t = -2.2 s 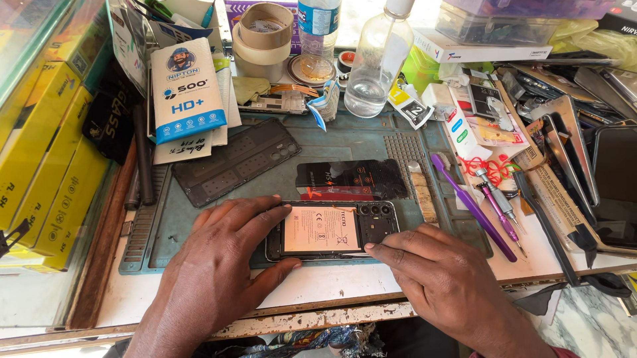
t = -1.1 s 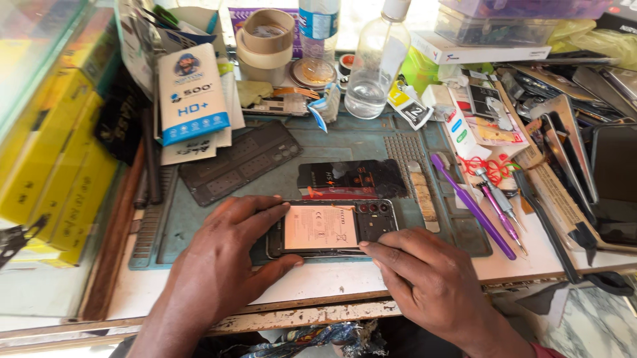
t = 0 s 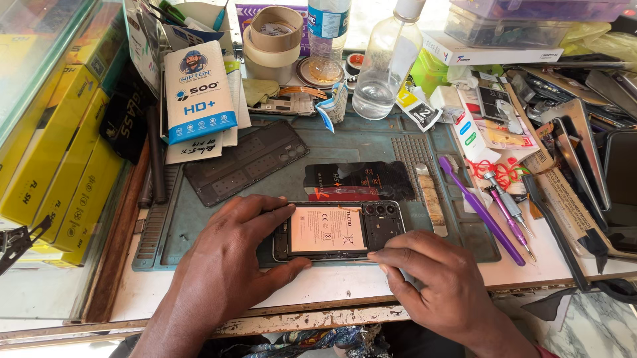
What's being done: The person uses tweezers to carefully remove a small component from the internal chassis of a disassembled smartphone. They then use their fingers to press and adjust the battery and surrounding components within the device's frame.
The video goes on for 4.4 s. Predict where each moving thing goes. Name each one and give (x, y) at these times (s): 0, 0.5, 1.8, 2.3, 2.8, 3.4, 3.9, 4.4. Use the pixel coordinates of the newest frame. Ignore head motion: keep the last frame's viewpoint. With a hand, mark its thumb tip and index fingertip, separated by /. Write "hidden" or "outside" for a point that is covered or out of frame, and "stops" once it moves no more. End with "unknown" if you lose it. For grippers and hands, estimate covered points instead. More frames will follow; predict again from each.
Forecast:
metal tweezers: (358, 259) (362, 254) (394, 245) (398, 242) (390, 238) (386, 238) stops
left hand: (305, 267)/(292, 206) (302, 264)/(292, 203) (342, 264)/(341, 257) (339, 260)/(334, 250) (340, 265)/(340, 253) (313, 305)/(317, 285) (349, 270)/(342, 254) (331, 249)/(327, 246)
right hand: (384, 267)/(377, 254) (387, 265)/(379, 248) (399, 254)/(398, 234) (401, 250)/(401, 230) (395, 247)/(395, 229) (393, 249)/(391, 231) stops

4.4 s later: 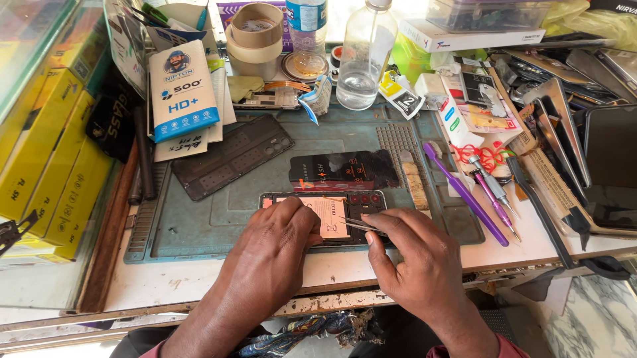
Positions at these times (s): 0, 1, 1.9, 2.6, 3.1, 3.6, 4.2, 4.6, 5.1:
metal tweezers: (362, 226) (361, 227) (338, 246) (308, 251) (299, 250) (296, 254) (303, 250) stops
left hand: (312, 237)/(308, 234) (226, 229)/(229, 237) outside/(314, 351) (221, 261)/(220, 239) (256, 254)/(264, 194) (255, 260)/(262, 195) stops
right hand: (371, 237)/(372, 217) (368, 238)/(369, 219) (353, 258)/(350, 239) (334, 262)/(320, 245) (336, 268)/(315, 245) (327, 266)/(312, 249) (327, 266)/(316, 246) (331, 268)/(308, 246) (323, 259)/(311, 243)

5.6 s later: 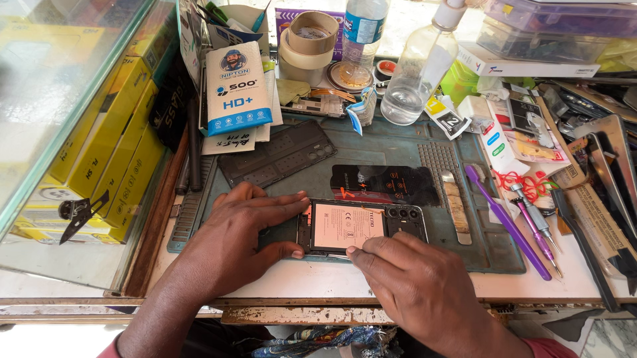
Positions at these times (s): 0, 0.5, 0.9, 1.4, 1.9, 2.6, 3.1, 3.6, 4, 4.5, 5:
left hand: (300, 260)/(308, 196) (300, 260)/(309, 194) (303, 263)/(309, 195) (302, 261)/(308, 195) (300, 260)/(305, 198) (305, 257)/(305, 201) (303, 257)/(304, 203) (307, 257)/(308, 200) (316, 271)/(319, 238) (302, 255)/(299, 246) (244, 237)/(252, 229)
right hand: (370, 279)/(354, 253) (365, 277)/(347, 255) (361, 274)/(352, 258) (364, 272)/(363, 257) (362, 276)/(351, 255) (363, 277)/(352, 256) (368, 277)/(350, 253) (358, 269)/(342, 253) (347, 263)/(345, 252) (356, 259)/(355, 243) (350, 263)/(347, 250)

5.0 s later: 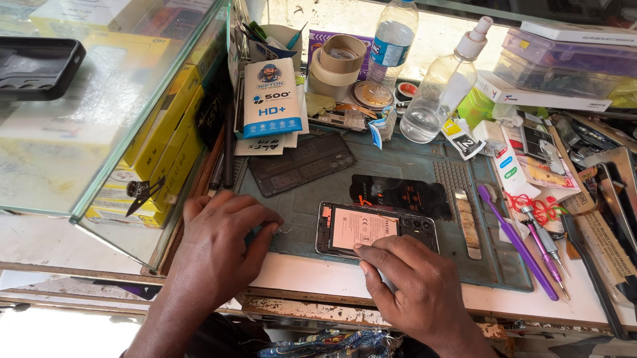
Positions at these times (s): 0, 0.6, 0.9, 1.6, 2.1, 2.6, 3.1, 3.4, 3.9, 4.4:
metal tweezers: (349, 253) (349, 255) (347, 258) (344, 259) (341, 257) (334, 257) (341, 260) (342, 258) (333, 257) (341, 258)
left hand: (267, 232)/(274, 225) (296, 240)/(298, 214) (309, 244)/(316, 204) (310, 252)/(323, 213) (308, 249)/(319, 215) stops
right hand: (365, 264)/(362, 252) (368, 268)/(363, 253) (367, 273)/(361, 257) (371, 278)/(359, 257) (369, 282)/(356, 255) (365, 282)/(347, 255) (360, 275)/(353, 255) (360, 278)/(354, 255) (362, 282)/(345, 255) (364, 275)/(353, 257)

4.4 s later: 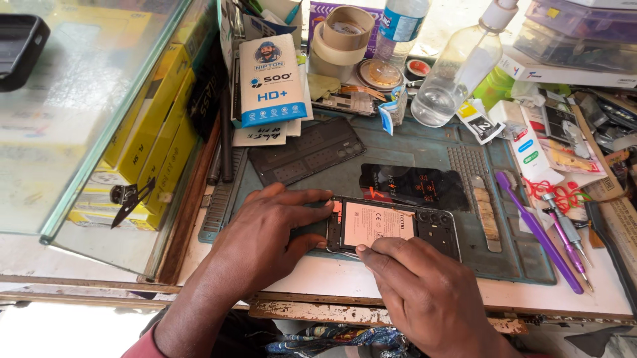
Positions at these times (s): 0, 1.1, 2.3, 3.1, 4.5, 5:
metal tweezers: (351, 255) (349, 251) (358, 253) (365, 252) hidden (461, 284)
left hand: (319, 244)/(327, 211) (323, 241)/(328, 207) (330, 265)/(337, 242) (325, 240)/(322, 233) (316, 235)/(318, 212) (345, 251)/(347, 199)
right hand: (376, 272)/(365, 253) (370, 271)/(362, 248) (375, 268)/(373, 247) (380, 269)/(378, 246) (408, 303)/(406, 286) (474, 297)/(469, 268)

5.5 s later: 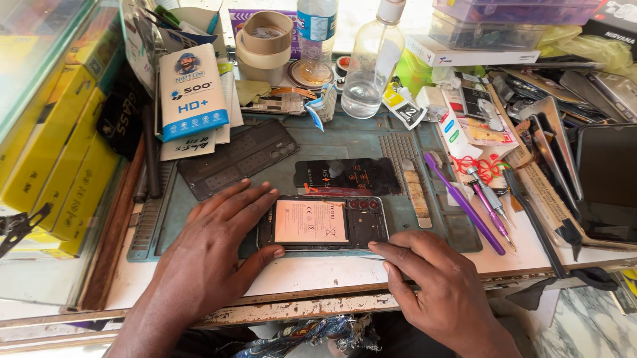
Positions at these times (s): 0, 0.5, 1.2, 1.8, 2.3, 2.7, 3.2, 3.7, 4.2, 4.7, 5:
metal tweezers: (368, 256) (415, 239) (455, 264) (449, 264) (446, 249) (373, 244) (356, 251) (346, 249) (340, 251) (355, 253) (351, 258)
left hand: (277, 249)/(268, 190) (278, 251)/(274, 186) (283, 251)/(274, 191) (278, 247)/(279, 188) (274, 246)/(267, 186) (285, 254)/(269, 189) stops
right hand: (388, 268)/(376, 243) (422, 250)/(416, 224) (464, 246)/(454, 222) (418, 262)/(415, 241) (462, 288)/(450, 215) (401, 260)/(392, 236) (389, 271)/(367, 245) (383, 273)/(357, 241) (374, 263)/(349, 245) (376, 264)/(366, 244) (369, 268)/(362, 253)

